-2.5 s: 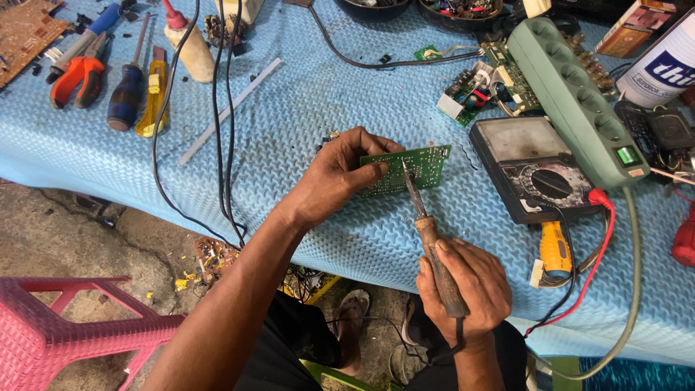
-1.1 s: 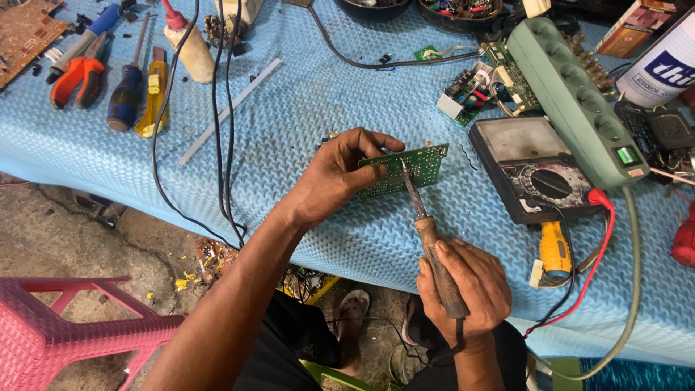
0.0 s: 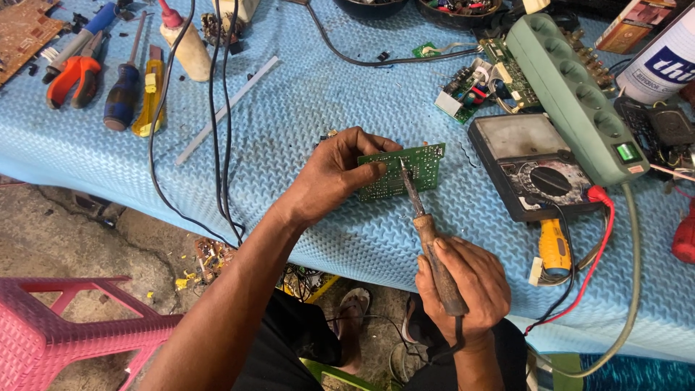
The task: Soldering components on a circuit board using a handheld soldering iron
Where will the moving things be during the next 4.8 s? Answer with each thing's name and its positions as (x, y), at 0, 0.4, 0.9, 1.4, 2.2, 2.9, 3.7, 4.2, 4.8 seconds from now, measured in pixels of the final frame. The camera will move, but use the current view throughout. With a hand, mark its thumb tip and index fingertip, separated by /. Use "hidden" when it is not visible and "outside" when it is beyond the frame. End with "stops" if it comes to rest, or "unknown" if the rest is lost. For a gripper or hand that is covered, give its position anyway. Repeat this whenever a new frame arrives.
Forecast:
green and yellow circuit board: (400, 172) (401, 172) (403, 174) (402, 171) (404, 173) (415, 166) (408, 170) (398, 167) (399, 167)
wooden-handled soldering iron: (429, 238) (430, 238) (434, 235) (433, 236) (434, 236) (457, 236) (455, 234) (453, 236) (448, 234)
left hand: (383, 168)/(374, 163) (384, 167)/(374, 165) (386, 167)/(376, 166) (386, 166)/(374, 165) (386, 168)/(376, 167) (391, 178)/(385, 178) (390, 183)/(383, 188) (379, 166)/(368, 164) (380, 164)/(376, 159)
right hand: (424, 259)/(439, 247) (423, 260)/(439, 246) (431, 262)/(448, 245) (427, 261)/(444, 245) (430, 262)/(447, 244) (446, 270)/(470, 253) (446, 270)/(469, 252) stops

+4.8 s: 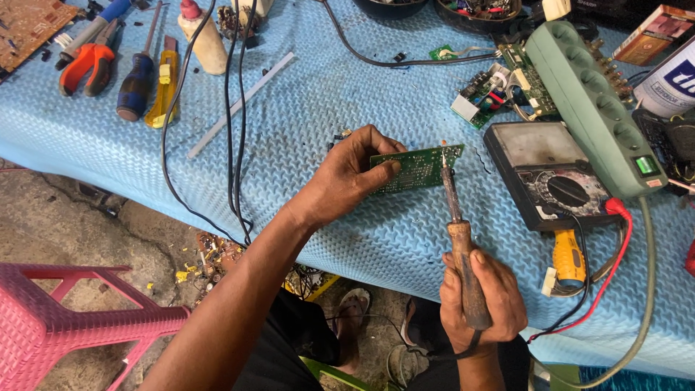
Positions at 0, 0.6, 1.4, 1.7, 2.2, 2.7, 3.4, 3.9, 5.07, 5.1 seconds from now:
wooden-handled soldering iron: (462, 240) (453, 244) stops
right hand: (454, 275)/(477, 258) (449, 274)/(468, 255) (447, 274)/(464, 257) stops

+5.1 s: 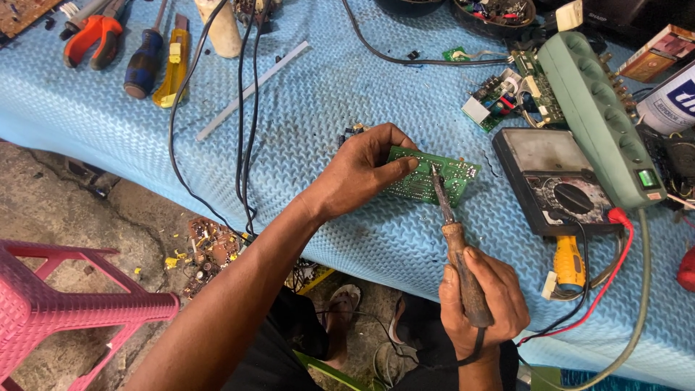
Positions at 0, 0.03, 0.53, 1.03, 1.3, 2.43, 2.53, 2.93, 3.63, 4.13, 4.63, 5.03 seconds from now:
green and yellow circuit board: (429, 176) (429, 176) (430, 177) (430, 177) (430, 177) (430, 178) (431, 178) (428, 181) (429, 183) (438, 187) (446, 191) (444, 198)
wooden-handled soldering iron: (457, 244) (457, 244) (457, 245) (457, 246) (457, 245) (457, 246) (457, 246) (457, 246) (465, 248) (545, 185) (521, 172) (517, 181)
left hand: (414, 164)/(413, 159) (414, 164)/(413, 159) (415, 163)/(413, 160) (415, 164)/(413, 160) (415, 164)/(412, 161) (415, 165)/(410, 161) (414, 165)/(410, 161) (416, 166)/(409, 162) (417, 172)/(408, 166) (421, 186)/(414, 178) (425, 197)/(423, 182) (425, 193)/(423, 183)
right hand: (452, 270)/(469, 256) (452, 270)/(469, 256) (452, 270)/(469, 256) (453, 271)/(469, 257) (453, 271)/(470, 257) (452, 272)/(469, 257) (452, 272)/(468, 258) (454, 272)/(470, 258) (460, 277)/(479, 261) (490, 213)/(530, 191) (478, 198)/(505, 180) (478, 205)/(495, 199)

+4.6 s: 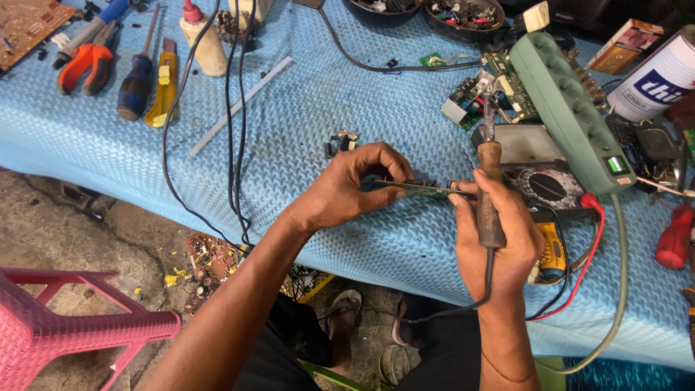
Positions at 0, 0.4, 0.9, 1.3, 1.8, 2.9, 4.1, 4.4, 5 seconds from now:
green and yellow circuit board: (424, 188) (422, 195) (414, 201) (411, 200) (410, 202) (413, 200) stops
wooden-handled soldering iron: (490, 165) (487, 173) (480, 179) (476, 182) (476, 187) (476, 187) (482, 182) stops
left hand: (405, 195)/(401, 181) (404, 191)/(402, 181) (406, 198)/(403, 184) (405, 201)/(400, 192) (408, 195)/(405, 187) (359, 151)/(357, 143) unknown
right hand: (454, 192)/(476, 173) (455, 199)/(467, 191) (449, 202)/(461, 202) (449, 208)/(460, 208) (443, 211)/(459, 209) (449, 211)/(466, 207) (458, 210)/(475, 204) (458, 207)/(477, 204) (455, 205)/(476, 201)

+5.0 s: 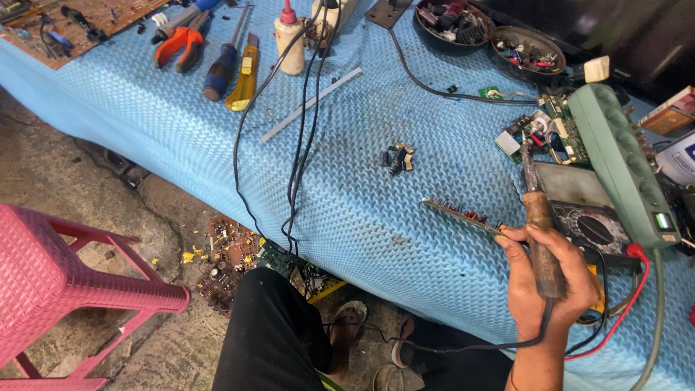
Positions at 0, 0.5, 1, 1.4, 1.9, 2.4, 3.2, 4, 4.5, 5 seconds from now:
green and yellow circuit board: (464, 217) (468, 212) (466, 210) (485, 204) stops
wooden-handled soldering iron: (538, 213) (541, 213) (543, 209) (567, 205) stops
right hand: (504, 234)/(529, 234) (506, 234)/(525, 229) (504, 230)/(528, 225) (520, 231)/(555, 223) stops

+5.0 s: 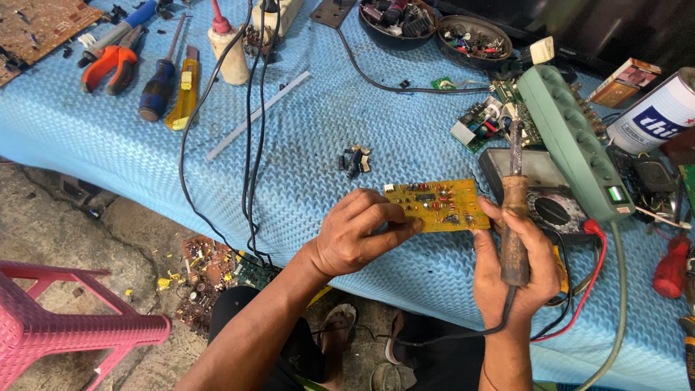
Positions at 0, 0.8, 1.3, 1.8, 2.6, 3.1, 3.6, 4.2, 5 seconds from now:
green and yellow circuit board: (437, 206) (436, 206) (446, 205) (443, 201) (464, 208) (465, 214) (446, 217) (438, 215) (438, 211)
wooden-handled soldering iron: (515, 195) (516, 197) (525, 194) (537, 194) (528, 187) (532, 190) (502, 190) (489, 183) (480, 189)
left hand: (407, 227)/(417, 224) (404, 229)/(418, 225) (412, 221)/(412, 219) (423, 218)/(413, 217) (452, 231)/(434, 228) (432, 194)/(439, 191) (441, 185)/(442, 187) (439, 182)/(446, 182) (434, 181)/(451, 173)
right hand: (480, 227)/(507, 218) (480, 227)/(508, 219) (466, 231)/(519, 216) (452, 242)/(528, 212) (433, 234)/(505, 195) (425, 252)/(507, 207) (410, 260)/(474, 213) (407, 262)/(466, 204) (400, 259)/(463, 200)

